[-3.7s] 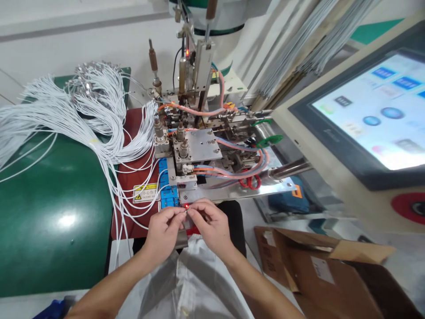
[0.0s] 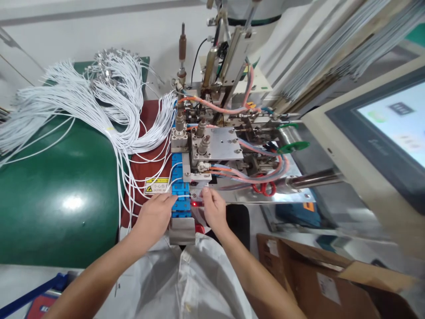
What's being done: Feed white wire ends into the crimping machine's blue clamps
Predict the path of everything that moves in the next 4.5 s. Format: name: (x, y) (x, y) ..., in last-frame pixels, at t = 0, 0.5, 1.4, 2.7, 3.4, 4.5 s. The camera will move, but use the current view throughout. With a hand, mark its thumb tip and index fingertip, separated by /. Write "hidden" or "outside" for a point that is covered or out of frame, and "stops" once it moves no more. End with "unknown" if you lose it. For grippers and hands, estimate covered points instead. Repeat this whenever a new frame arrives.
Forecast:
white wire: (181, 196) (169, 188) stops
white wire: hidden (132, 215) (204, 210) (195, 207) (193, 206) (192, 207)
left hand: (170, 204)/(177, 200) (133, 246)/(135, 242) (199, 219)/(206, 205) (190, 209)/(194, 212) (190, 209)/(192, 216) (187, 212)/(190, 214)
right hand: (202, 189)/(201, 201) (213, 195)/(212, 209) (213, 213)/(207, 210) (201, 207)/(198, 212) (199, 207)/(198, 214) (197, 207)/(197, 218)

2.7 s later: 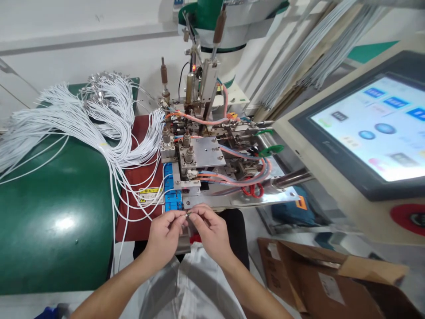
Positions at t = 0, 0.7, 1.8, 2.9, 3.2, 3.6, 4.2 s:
white wire: (187, 214) (185, 213) (183, 214) (178, 208) (177, 207) (176, 207) (172, 198)
left hand: (183, 216)/(187, 220) (182, 217)/(185, 223) (180, 219)/(183, 221) (168, 211)/(176, 209) (167, 209)/(171, 210) (166, 209)/(170, 211) (163, 212)/(169, 203)
right hand: (192, 213)/(189, 218) (190, 214)/(190, 220) (188, 214)/(188, 225) (189, 207)/(187, 211) (189, 207)/(186, 211) (186, 201)/(187, 211) (198, 196)/(195, 207)

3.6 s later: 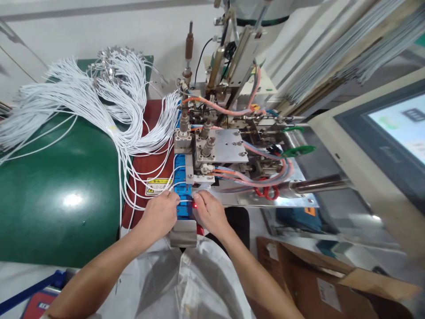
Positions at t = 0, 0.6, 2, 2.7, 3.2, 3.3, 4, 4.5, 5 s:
white wire: (185, 200) (182, 190) (175, 184) stops
white wire: hidden hidden (219, 220) (210, 216) (211, 212) (211, 213) (206, 222) (203, 214) (197, 211)
left hand: (174, 201)/(177, 203) (171, 204)/(178, 195) (198, 226)/(208, 212) (198, 214)/(198, 215) (198, 213)/(198, 214) (198, 214)/(199, 214) (193, 222)/(197, 224) (193, 215)/(194, 205) (185, 214)/(188, 205)
right hand: (196, 195)/(196, 206) (210, 192)/(205, 202) (216, 213)/(211, 213) (207, 211)/(204, 214) (206, 210)/(203, 214) (205, 210)/(204, 213) (201, 218)/(202, 223) (202, 210)/(201, 213) (202, 204)/(201, 210)

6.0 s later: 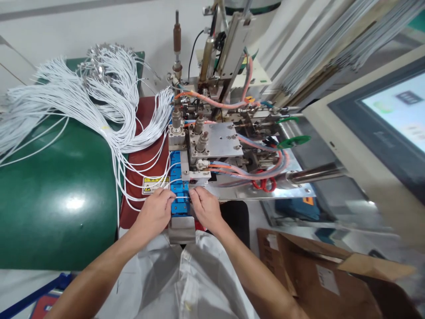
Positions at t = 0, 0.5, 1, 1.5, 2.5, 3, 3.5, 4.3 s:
white wire: (181, 197) (181, 195) (171, 186) stops
white wire: hidden hidden hidden hidden (201, 209) (197, 207) (193, 216) (191, 207)
right hand: (192, 191)/(193, 201) (202, 187)/(200, 198) (216, 191)/(212, 205) (216, 194)/(211, 207) (208, 210)/(204, 210) (202, 206)/(200, 210) (199, 213)/(198, 219) (197, 207)/(195, 211)

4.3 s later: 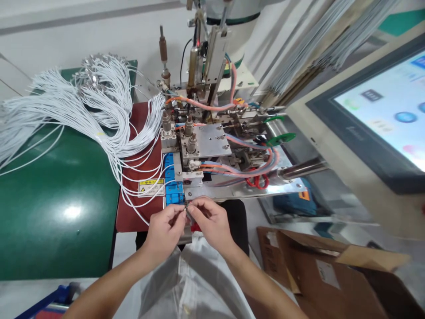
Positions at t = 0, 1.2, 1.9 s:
white wire: (185, 207) (176, 198) (173, 189)
left hand: (184, 213)/(187, 213) (166, 200)/(171, 203) (163, 200)/(170, 193)
right hand: (190, 206)/(189, 211) (186, 193)/(187, 201) (203, 188)/(199, 201)

